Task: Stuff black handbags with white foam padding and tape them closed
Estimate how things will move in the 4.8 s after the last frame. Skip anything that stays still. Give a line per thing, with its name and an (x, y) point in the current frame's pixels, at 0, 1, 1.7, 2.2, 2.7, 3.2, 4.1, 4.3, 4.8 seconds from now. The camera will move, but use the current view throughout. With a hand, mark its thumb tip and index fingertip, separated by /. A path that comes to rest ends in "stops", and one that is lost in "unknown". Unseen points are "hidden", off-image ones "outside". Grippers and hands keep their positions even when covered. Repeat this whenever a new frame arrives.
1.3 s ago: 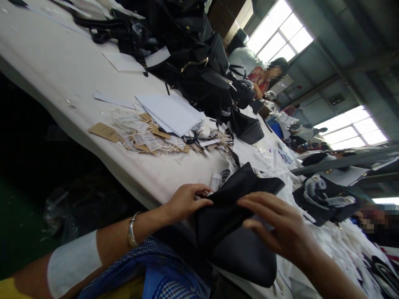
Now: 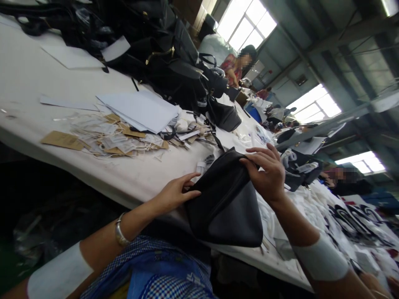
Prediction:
black handbag with gold clasp: (224, 202) (232, 188) (224, 207) (227, 219) (227, 212) (231, 211) (216, 210) (215, 210) (219, 205)
left hand: (200, 193)/(200, 174) (218, 177)/(210, 169) (210, 189)/(191, 164) (216, 195)/(203, 180) (210, 208)/(208, 199) (209, 198)/(212, 189) (196, 185)/(197, 180) (197, 187)/(196, 182) (199, 188)/(204, 182)
right hand: (241, 159)/(240, 160) (260, 180)/(258, 165) (249, 246)/(247, 225) (239, 247)/(238, 232) (247, 230)/(239, 225) (264, 219)/(265, 214) (240, 186)/(228, 186) (228, 192)/(223, 182) (227, 190)/(223, 190)

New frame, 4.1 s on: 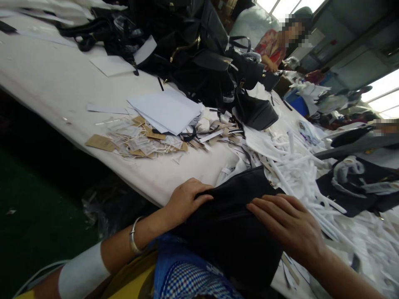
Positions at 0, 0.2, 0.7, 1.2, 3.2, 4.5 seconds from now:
black handbag with gold clasp: (231, 233) (229, 230) (234, 228) (240, 221) (251, 208) (258, 210)
left hand: (211, 196)/(213, 190) (212, 197)/(212, 191) (213, 202)/(221, 195) (215, 195)/(222, 196) (228, 202)/(233, 198) (227, 187)/(224, 186)
right hand: (265, 211)/(249, 206) (248, 216)/(242, 200) (246, 213)/(241, 211) (251, 179)/(242, 162) (278, 208)/(266, 203) (295, 185)/(292, 166)

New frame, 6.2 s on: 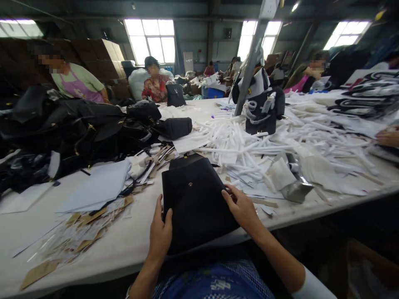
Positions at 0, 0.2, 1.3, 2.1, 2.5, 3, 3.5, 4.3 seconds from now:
black handbag with gold clasp: (196, 202) (197, 216) (198, 205) (197, 206) (195, 197) (185, 181) (190, 178) (200, 216)
translucent white tissue sheet: hidden hidden hidden hidden hidden (91, 187) (93, 189) (131, 176)
left hand: (170, 208)/(160, 195) (167, 215)/(157, 201) (187, 205)/(185, 196) (193, 205)/(192, 187) (192, 205)/(189, 188) (187, 201)/(187, 184) (193, 196)/(191, 180) (194, 206)/(188, 187)
right hand: (224, 189)/(222, 187) (222, 193)/(225, 207) (196, 200)/(195, 182) unknown

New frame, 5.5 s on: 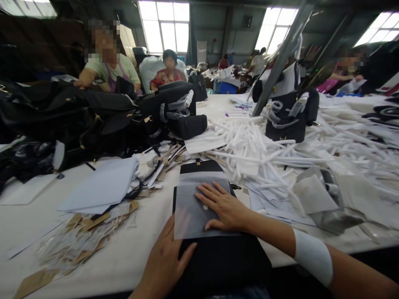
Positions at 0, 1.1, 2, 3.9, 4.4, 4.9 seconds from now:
black handbag with gold clasp: (215, 233) (211, 213) stops
translucent white tissue sheet: (201, 206) (210, 200) (210, 200) (209, 199) (212, 201) (212, 201)
white foam tube: hidden hidden hidden (202, 223) (194, 184) (196, 182)
left hand: (190, 242)/(186, 220) (205, 212)/(205, 189) (209, 212)/(212, 194) (210, 212)/(211, 193) stops
right hand: (206, 230)/(197, 194) (211, 213)/(205, 186) (241, 172)/(233, 173) (224, 213)/(214, 212) (206, 182)/(202, 182) (207, 183)/(201, 184)

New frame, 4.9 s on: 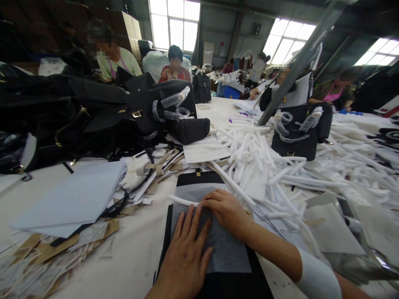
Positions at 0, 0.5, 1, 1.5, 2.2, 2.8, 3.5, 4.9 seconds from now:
black handbag with gold clasp: (209, 245) (209, 245) (209, 245) (209, 245) (209, 245) (209, 245) (209, 234) (212, 253)
translucent white tissue sheet: (211, 230) (211, 230) (211, 230) (211, 230) (211, 230) (212, 230) (210, 227) (224, 265)
left hand: (207, 245)/(211, 219) (206, 243)/(212, 218) (206, 244)/(212, 218) (205, 241)/(207, 219) (202, 222)/(207, 206) (200, 224)/(207, 206) (198, 225)/(206, 207) (200, 235)/(205, 217)
right hand: (208, 206)/(200, 206) (221, 200)/(213, 198) (217, 205)/(203, 200) (217, 209)/(204, 201) (222, 203)/(214, 198) (224, 182)/(224, 195) (216, 182)/(215, 187) (228, 216)/(215, 216)

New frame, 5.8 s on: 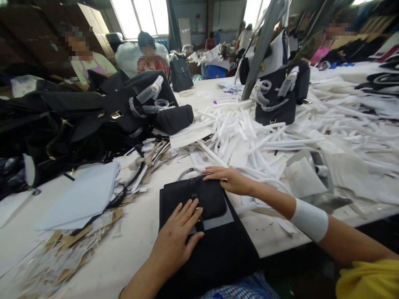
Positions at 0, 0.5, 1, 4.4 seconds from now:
black handbag with gold clasp: (206, 233) (205, 253) (204, 260) (214, 277)
left hand: (197, 229)/(203, 209) (203, 239)/(205, 216) (202, 225)/(202, 211) (211, 252)/(208, 227)
right hand: (222, 182)/(203, 183) (216, 202)/(210, 187) (215, 218)/(206, 204) outside

